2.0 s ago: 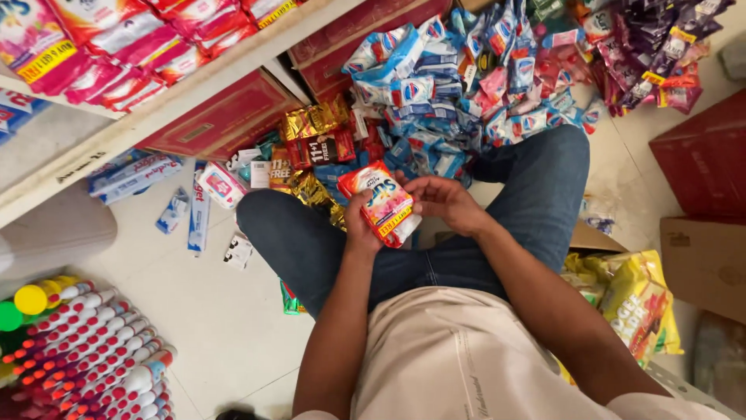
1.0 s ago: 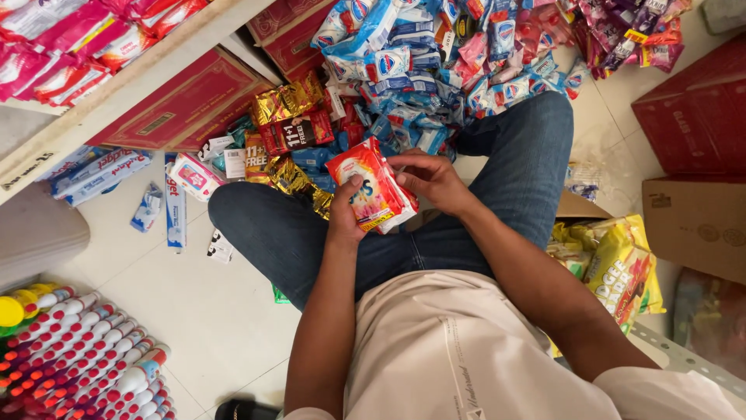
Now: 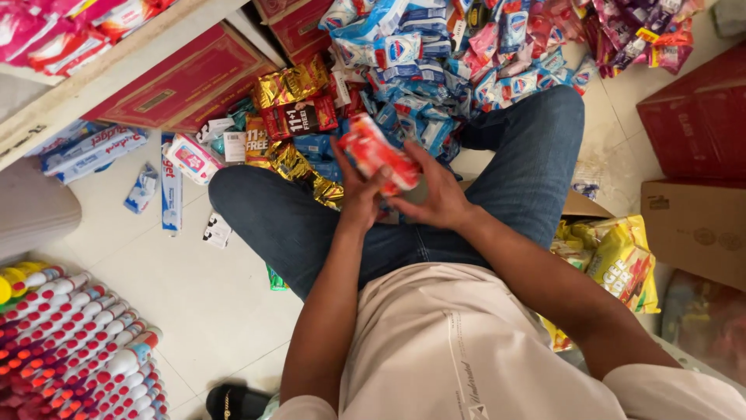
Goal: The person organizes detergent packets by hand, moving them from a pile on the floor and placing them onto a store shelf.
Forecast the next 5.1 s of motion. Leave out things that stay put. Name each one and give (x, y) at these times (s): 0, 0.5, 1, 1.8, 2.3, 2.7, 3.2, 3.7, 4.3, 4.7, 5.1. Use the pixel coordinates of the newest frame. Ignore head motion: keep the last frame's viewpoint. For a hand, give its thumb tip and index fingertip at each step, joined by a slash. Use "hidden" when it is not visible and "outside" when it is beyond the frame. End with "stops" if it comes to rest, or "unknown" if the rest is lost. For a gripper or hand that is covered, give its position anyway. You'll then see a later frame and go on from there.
bundle of red Surf detergent packets: (377, 156) (367, 159) (373, 165) (379, 180) (386, 185) (392, 178) (398, 173) (401, 176) (403, 177) (407, 180) (416, 183)
left hand: (382, 169)/(337, 137) (360, 186)/(376, 139) (365, 194)/(382, 140) (367, 209)/(378, 126) (370, 215)/(387, 130) (392, 210)/(389, 129) (411, 200)/(393, 127) (411, 201)/(399, 130) (412, 201)/(402, 131) (412, 203)/(408, 133) (428, 200)/(407, 137)
right hand: (393, 200)/(409, 141) (400, 197)/(401, 183) (402, 205)/(404, 185) (413, 190)/(413, 179) (411, 194)/(412, 182) (408, 191)/(410, 179) (411, 182)/(411, 167) (421, 187)/(412, 175) (427, 188)/(416, 180) (427, 190)/(424, 182) (429, 185)/(425, 177)

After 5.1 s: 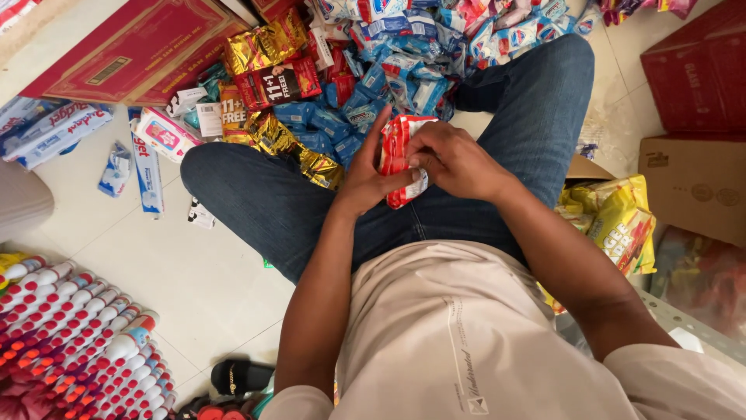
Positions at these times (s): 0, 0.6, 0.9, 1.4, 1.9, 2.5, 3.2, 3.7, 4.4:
left hand: (417, 178)/(392, 109) (402, 165)/(394, 128) (403, 164)/(394, 122) (407, 169)/(402, 132) (404, 168)/(398, 131) (411, 163)/(407, 131) (393, 160)/(390, 122) (413, 179)/(400, 128) (410, 181)/(410, 139)
right hand: (417, 161)/(413, 154) (410, 147)/(412, 138) (411, 150)/(404, 140) (408, 159)/(405, 157) (410, 141)/(414, 156) (428, 157)/(419, 156) (424, 150)/(408, 138) (419, 172)/(421, 160) (420, 157)/(420, 163)

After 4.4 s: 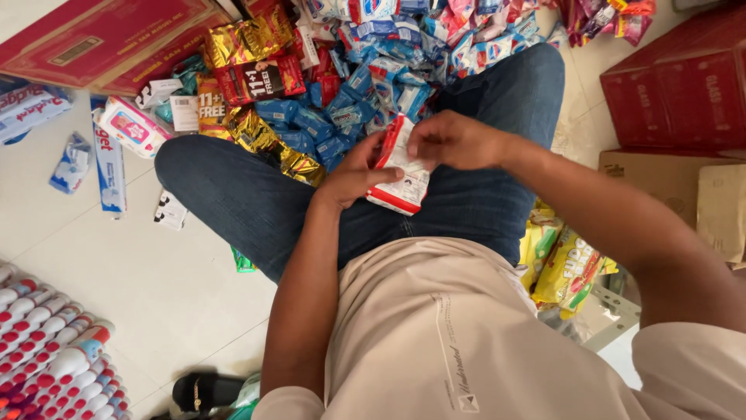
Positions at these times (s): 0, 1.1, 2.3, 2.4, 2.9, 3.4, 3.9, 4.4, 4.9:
bundle of red Surf detergent packets: (400, 166) (401, 175) (402, 178) (403, 185) (407, 182) (419, 191) (422, 202) (423, 205) (432, 228)
left hand: (404, 177)/(403, 137) (410, 188)/(412, 152) (408, 191)/(391, 124) (409, 199)/(387, 128) (419, 221)/(423, 211) (405, 222)/(405, 217) (385, 224)/(403, 208) (441, 231)/(437, 224) (436, 238)/(440, 224)
right hand: (414, 154)/(414, 160) (424, 159)/(407, 147) (448, 187)/(427, 168) (456, 201)/(436, 179) (469, 233)/(449, 211) (454, 226)/(460, 208) (470, 227)/(480, 199) (485, 218)/(492, 184) (468, 222)/(467, 196)

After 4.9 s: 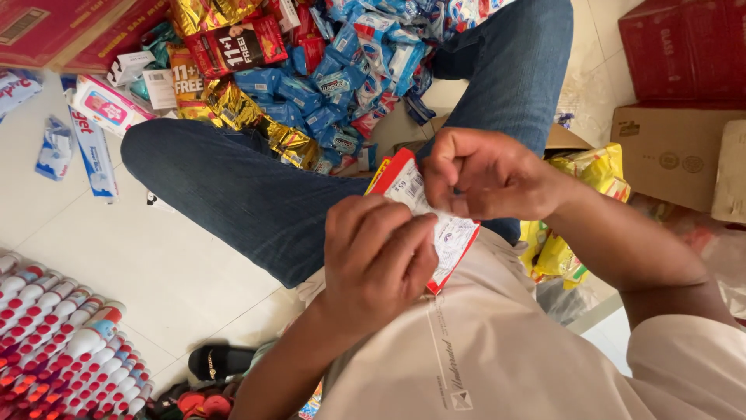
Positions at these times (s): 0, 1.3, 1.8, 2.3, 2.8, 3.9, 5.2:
bundle of red Surf detergent packets: (424, 219) (424, 241) (402, 216) (407, 271) (389, 264) (357, 214) (304, 257)
strip of clear tape: hidden hidden (449, 223) (439, 235) (405, 240) (371, 131) (393, 196)
left hand: (429, 230)/(431, 217) (406, 266)/(388, 262) (416, 244)/(416, 199) (396, 320)/(425, 263) (381, 306)/(399, 232) (367, 256)/(341, 161) (282, 223)/(300, 213)
right hand: (463, 210)/(461, 182) (447, 249)/(441, 225) (477, 251)/(467, 225) (426, 211)/(473, 192) (426, 209)/(447, 196) (373, 129)/(376, 103) (435, 182)/(421, 173)

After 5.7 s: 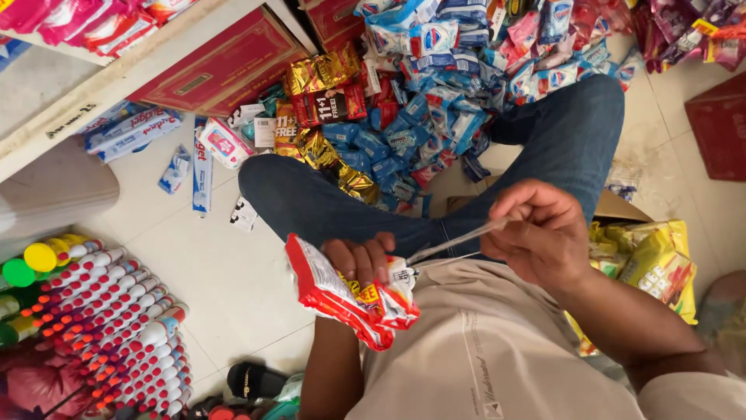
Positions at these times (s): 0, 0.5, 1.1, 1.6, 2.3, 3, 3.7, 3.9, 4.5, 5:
bundle of red Surf detergent packets: (352, 292) (347, 295) (235, 278) (352, 224) (389, 201) (413, 202) (421, 208) (421, 204) (432, 220) (434, 221)
strip of clear tape: (455, 241) (469, 237) (489, 230) hidden hidden hidden hidden hidden hidden hidden
left hand: (331, 273)/(349, 276) (327, 279)/(346, 282) (227, 273)/(246, 265) (313, 234)/(302, 190) (361, 200)/(382, 170) (407, 208)/(395, 169) (410, 190)/(419, 172) (406, 189)/(414, 171) (424, 210)/(414, 177) (434, 221)/(418, 174)
right hand: (507, 226)/(507, 211) (430, 307)/(407, 262) (513, 255)/(510, 245) (433, 231)/(404, 173) (421, 231)/(427, 176) (447, 213)/(444, 202) (449, 223)/(431, 187) (446, 234)/(443, 205) (454, 192)/(458, 194) (456, 174)/(464, 187)

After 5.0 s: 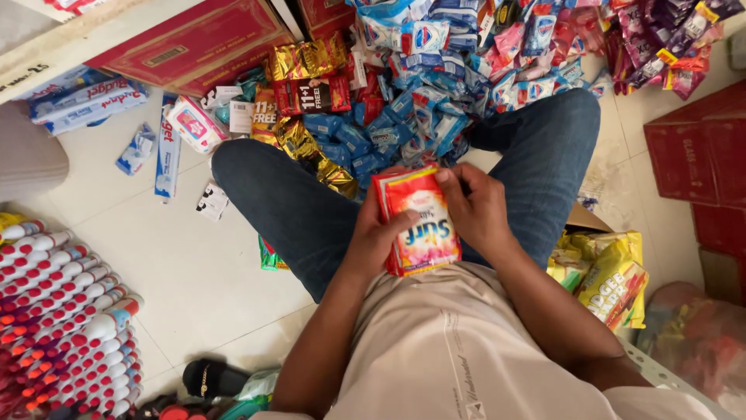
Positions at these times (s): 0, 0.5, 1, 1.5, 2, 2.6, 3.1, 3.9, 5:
bundle of red Surf detergent packets: (417, 220) (418, 195) (408, 173) (384, 166) (397, 162) (484, 117) (483, 106) (468, 106) (394, 130)
left hand: (418, 221)/(404, 172) (407, 193)/(398, 148) (356, 171)/(408, 141) (308, 162)/(389, 119) (333, 153)/(395, 115) (513, 127)/(471, 49) (512, 157)/(469, 38) (594, 187)/outside (354, 120)/(405, 67)
right hand: (442, 174)/(448, 188) (451, 170)/(431, 138) (486, 195)/(520, 96) (436, 198)/(479, 58) (479, 181)/(498, 34) (502, 111)/(460, 76) (509, 102)/(471, 66) (528, 98)/(482, 52) (396, 123)/(422, 48)

